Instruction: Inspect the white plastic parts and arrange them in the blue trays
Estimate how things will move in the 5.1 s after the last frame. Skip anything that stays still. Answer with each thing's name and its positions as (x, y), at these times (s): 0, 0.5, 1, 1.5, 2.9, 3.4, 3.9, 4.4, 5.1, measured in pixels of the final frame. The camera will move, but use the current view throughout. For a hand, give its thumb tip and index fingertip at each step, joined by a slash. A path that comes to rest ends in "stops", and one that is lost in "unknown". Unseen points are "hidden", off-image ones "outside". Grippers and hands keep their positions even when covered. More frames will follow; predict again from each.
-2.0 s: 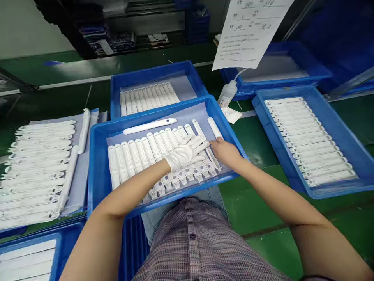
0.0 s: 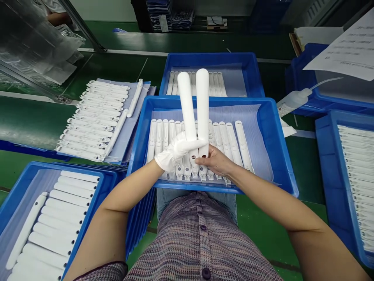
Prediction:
long white plastic shell: (188, 117) (181, 128) (180, 136) (190, 112) (194, 132) (193, 127) (191, 121) (178, 113) (147, 104)
long white plastic shell: (203, 114) (195, 125) (192, 132) (206, 111) (210, 134) (214, 125) (207, 118) (201, 121) (193, 129)
right hand: (193, 162)/(193, 150) (195, 165)/(187, 155) (202, 177)/(192, 161) (200, 162)/(196, 153) (207, 135)/(205, 130) (213, 135)/(213, 122) (202, 151)/(204, 126) (208, 149)/(205, 131) (205, 149)/(200, 132)

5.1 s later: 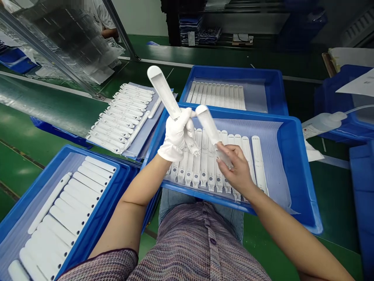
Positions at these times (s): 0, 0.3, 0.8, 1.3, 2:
long white plastic shell: (173, 109) (190, 122) (213, 140) (226, 159) (228, 162)
long white plastic shell: (214, 137) (274, 162) (278, 174) (310, 195) (310, 195)
left hand: (192, 105)/(192, 124) (213, 125)/(211, 131) (227, 140)/(234, 152) (263, 128)/(254, 143) (265, 119)/(261, 152)
right hand: (219, 159)/(217, 141) (270, 167)/(272, 154) (254, 173)/(252, 159) (220, 173)/(211, 177) (217, 171)/(211, 182)

